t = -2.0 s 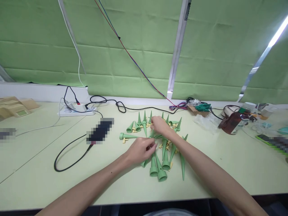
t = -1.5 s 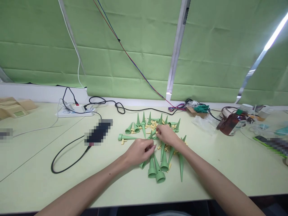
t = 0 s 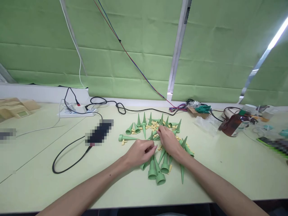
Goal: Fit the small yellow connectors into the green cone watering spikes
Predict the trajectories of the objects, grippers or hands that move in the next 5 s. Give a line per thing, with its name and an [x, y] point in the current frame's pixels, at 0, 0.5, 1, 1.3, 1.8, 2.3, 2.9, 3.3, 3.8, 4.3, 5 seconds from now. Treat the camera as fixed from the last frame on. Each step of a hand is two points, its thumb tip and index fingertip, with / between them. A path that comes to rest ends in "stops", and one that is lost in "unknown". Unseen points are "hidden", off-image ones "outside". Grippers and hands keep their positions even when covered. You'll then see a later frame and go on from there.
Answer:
small yellow connector: [158, 132] [157, 131] [158, 130] [158, 131] [158, 130] [157, 132] [155, 134] stops
left hand: [155, 147]/[149, 154] [148, 136]/[147, 138] [152, 137]/[152, 133] [152, 138]/[152, 136] [153, 141]/[151, 142] [152, 136]/[148, 139] [154, 134]/[147, 136] [154, 133]/[147, 136] [153, 132]/[149, 134] [152, 134]/[150, 134] [156, 129]/[152, 129]
right hand: [159, 131]/[158, 133] [159, 131]/[158, 133] [158, 132]/[159, 129] [158, 133]/[158, 129] [159, 133]/[156, 134] [159, 132]/[158, 138] [157, 135]/[157, 140] [156, 136]/[155, 140] [156, 137]/[155, 139] [156, 137]/[156, 141] [158, 135]/[155, 138]

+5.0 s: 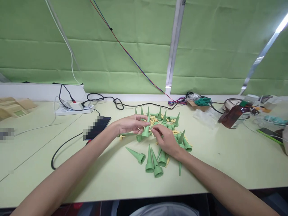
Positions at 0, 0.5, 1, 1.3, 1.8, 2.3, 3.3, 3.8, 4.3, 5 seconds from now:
left hand: [151, 125]/[147, 124] [150, 125]/[152, 126] [151, 125]/[151, 126] [150, 128]/[149, 130] [153, 127]/[151, 130] [148, 124]/[149, 125] [149, 128]/[149, 128] [150, 128]/[150, 128] [150, 129]/[151, 130] [150, 131]/[151, 131]
right hand: [153, 130]/[151, 133] [153, 130]/[152, 133] [154, 130]/[152, 134] [154, 130]/[154, 136] [156, 127]/[156, 133] [155, 129]/[151, 127] [154, 131]/[153, 133] [154, 130]/[154, 134] [155, 129]/[155, 134] [155, 128]/[158, 136]

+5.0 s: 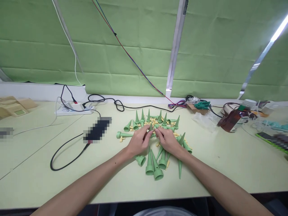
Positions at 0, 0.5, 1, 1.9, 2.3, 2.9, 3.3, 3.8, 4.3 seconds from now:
left hand: [151, 132]/[153, 132] [151, 132]/[153, 131] [151, 132]/[152, 130] [152, 133]/[154, 132] [150, 129]/[151, 129] [151, 131]/[153, 130] [152, 133]/[154, 133] [153, 138]/[159, 135] [153, 132]/[153, 133]
right hand: [156, 130]/[159, 138] [156, 129]/[158, 137] [155, 130]/[155, 135] [156, 129]/[161, 138] [155, 130]/[154, 133] [155, 130]/[156, 136] [157, 128]/[159, 138] [157, 127]/[163, 137] [156, 129]/[159, 138]

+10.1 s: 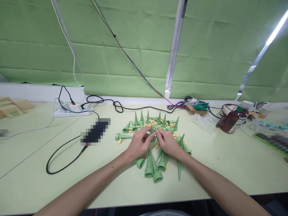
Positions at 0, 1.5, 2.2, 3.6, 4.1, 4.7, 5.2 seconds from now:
left hand: [153, 135]/[155, 133] [155, 135]/[155, 134] [153, 132]/[151, 132] [156, 140]/[161, 137] [156, 138]/[157, 137] [157, 133]/[151, 135] [156, 132]/[151, 133]

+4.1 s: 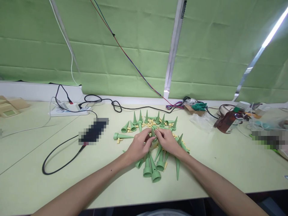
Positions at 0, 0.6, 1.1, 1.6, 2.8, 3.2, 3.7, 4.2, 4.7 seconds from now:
green cone watering spike: [153, 134] [152, 137] [152, 136] [151, 136] [150, 137] [150, 137] [148, 134] [147, 135] [147, 137]
left hand: [155, 138]/[156, 137] [156, 133]/[150, 134] [154, 132]/[150, 133] [153, 128]/[152, 133] [153, 129]/[153, 136] [152, 128]/[153, 135] [152, 130]/[150, 134] [152, 132]/[151, 135] [153, 130]/[152, 133]
right hand: [156, 131]/[162, 138] [154, 132]/[160, 139] [153, 132]/[160, 138] [152, 137]/[159, 142] [150, 140]/[156, 147] [150, 141]/[157, 148] [157, 129]/[158, 134] [157, 132]/[153, 133] [159, 138]/[149, 134]

